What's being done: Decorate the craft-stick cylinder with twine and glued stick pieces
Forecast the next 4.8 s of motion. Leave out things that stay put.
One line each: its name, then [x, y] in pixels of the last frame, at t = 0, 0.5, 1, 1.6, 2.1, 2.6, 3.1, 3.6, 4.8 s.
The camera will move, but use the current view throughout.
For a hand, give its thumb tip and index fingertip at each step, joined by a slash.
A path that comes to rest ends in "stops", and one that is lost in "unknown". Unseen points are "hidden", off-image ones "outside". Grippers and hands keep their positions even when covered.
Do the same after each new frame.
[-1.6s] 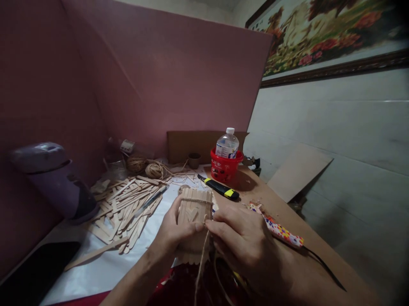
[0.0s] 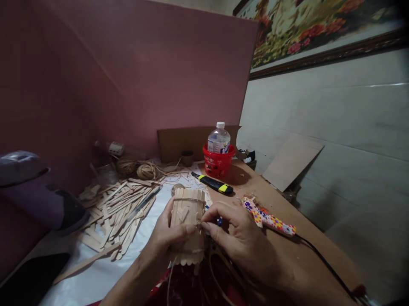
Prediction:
craft-stick cylinder: [188, 224] [189, 225] [188, 227] [189, 229] [191, 231] [192, 231] [192, 231] [192, 231] [193, 226]
length of jute twine: [173, 263] [173, 262] [170, 263] [169, 262] [170, 264] [177, 266] [179, 274] [180, 275] [182, 271]
left hand: [197, 223]/[192, 198] [200, 219]/[194, 200] [199, 219]/[192, 202] [197, 222]/[195, 204] [190, 205]/[199, 199] [201, 219]/[201, 203] [203, 224]/[199, 206] [201, 226]/[199, 206] [195, 222]/[195, 207]
right hand: [208, 223]/[205, 229] [208, 224]/[206, 232] [199, 223]/[208, 223] [197, 226]/[208, 228] [201, 227]/[211, 231] [204, 225]/[210, 232] [207, 223]/[209, 231] [206, 227]/[209, 233] [214, 232]/[205, 229]

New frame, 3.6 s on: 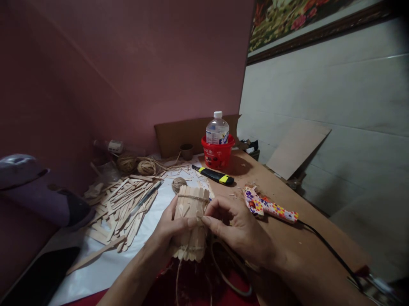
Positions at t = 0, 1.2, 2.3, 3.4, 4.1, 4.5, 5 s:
craft-stick cylinder: [190, 223] [191, 217] [194, 219] [194, 220] [195, 219] [195, 218] [197, 216]
length of jute twine: [179, 264] [181, 260] [185, 254] [180, 263] [180, 261] [183, 259] [193, 255]
left hand: [198, 217]/[197, 198] [193, 213]/[193, 199] [193, 204]/[193, 190] [201, 220]/[195, 191] [205, 223]/[198, 196] [200, 224]/[197, 192] [208, 230]/[182, 184]
right hand: [204, 218]/[207, 224] [212, 222]/[202, 220] [208, 219]/[205, 222] [208, 216]/[210, 224] [206, 216]/[209, 222] [206, 214]/[210, 217] [207, 212]/[211, 215]

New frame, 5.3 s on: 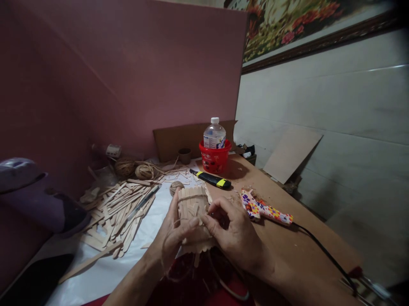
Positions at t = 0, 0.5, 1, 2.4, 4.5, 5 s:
craft-stick cylinder: [195, 219] [195, 219] [195, 221] [189, 219] [176, 209] [182, 212]
length of jute twine: [164, 248] [160, 247] [166, 239] [163, 235] [214, 222] [220, 217]
blue thread snips: [208, 208] [208, 208] [208, 208] [208, 208] hidden [218, 196]
left hand: [199, 216]/[185, 187] [200, 224]/[188, 187] [201, 216]/[186, 187] [192, 212]/[190, 192] [179, 207]/[161, 178] [182, 209]/[166, 181]
right hand: [205, 215]/[210, 221] [205, 215]/[209, 219] [204, 218]/[209, 223] [209, 231]/[193, 220] unknown

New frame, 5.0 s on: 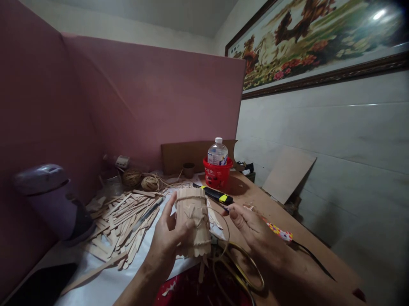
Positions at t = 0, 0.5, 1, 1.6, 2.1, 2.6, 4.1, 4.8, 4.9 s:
craft-stick cylinder: [192, 222] [195, 224] [198, 229] [201, 232] [201, 231] [202, 233] [185, 216] [190, 223] [190, 224]
length of jute twine: [227, 228] [230, 239] [235, 246] [236, 252] [235, 254] [233, 255] hidden [212, 271] [212, 271]
blue thread snips: [225, 208] [222, 216] [218, 224] [219, 226] [218, 228] [218, 228] [207, 216] hidden hidden
left hand: [195, 216]/[176, 192] [199, 218]/[180, 196] [203, 223]/[185, 198] [203, 225]/[195, 203] [204, 224]/[196, 203] [208, 226]/[198, 203] [180, 213]/[179, 197] [191, 219]/[188, 197] [192, 219]/[188, 196]

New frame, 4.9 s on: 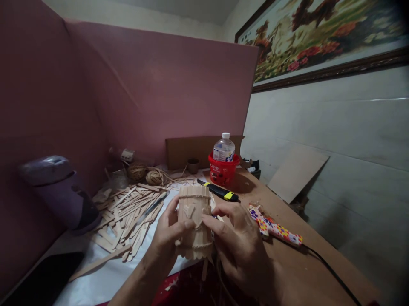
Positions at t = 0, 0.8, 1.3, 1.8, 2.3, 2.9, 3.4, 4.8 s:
left hand: [197, 217]/[193, 193] [200, 219]/[199, 196] [201, 217]/[202, 199] [200, 221]/[193, 196] [200, 220]/[193, 197] [201, 219]/[198, 197] [200, 221]/[195, 198] [203, 225]/[199, 200]
right hand: [217, 232]/[202, 218] [216, 233]/[200, 222] [217, 231]/[201, 223] [213, 237]/[198, 221] stops

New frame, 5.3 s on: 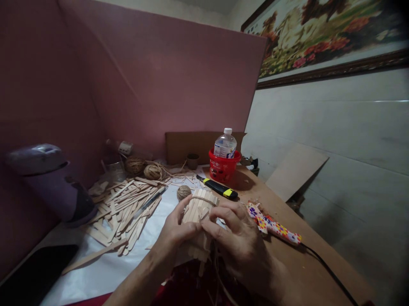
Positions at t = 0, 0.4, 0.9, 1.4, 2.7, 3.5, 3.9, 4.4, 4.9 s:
craft-stick cylinder: [199, 224] [198, 222] [197, 219] [190, 214] [197, 218] [199, 224] stops
floral-patterned glue gun: [270, 225] [270, 225] [270, 225] [270, 225] [276, 213] [242, 224] stops
left hand: [203, 223]/[196, 195] [202, 220]/[196, 195] [200, 216]/[196, 195] [192, 210]/[190, 191] [198, 215]/[195, 193] [205, 224]/[200, 196] stops
right hand: [213, 234]/[201, 225] [216, 233]/[202, 226] [215, 235]/[200, 223] [232, 229]/[232, 236] [268, 227]/[265, 230] [239, 246]/[222, 231] [237, 245]/[218, 231] [238, 244]/[217, 229] [238, 243]/[221, 231]

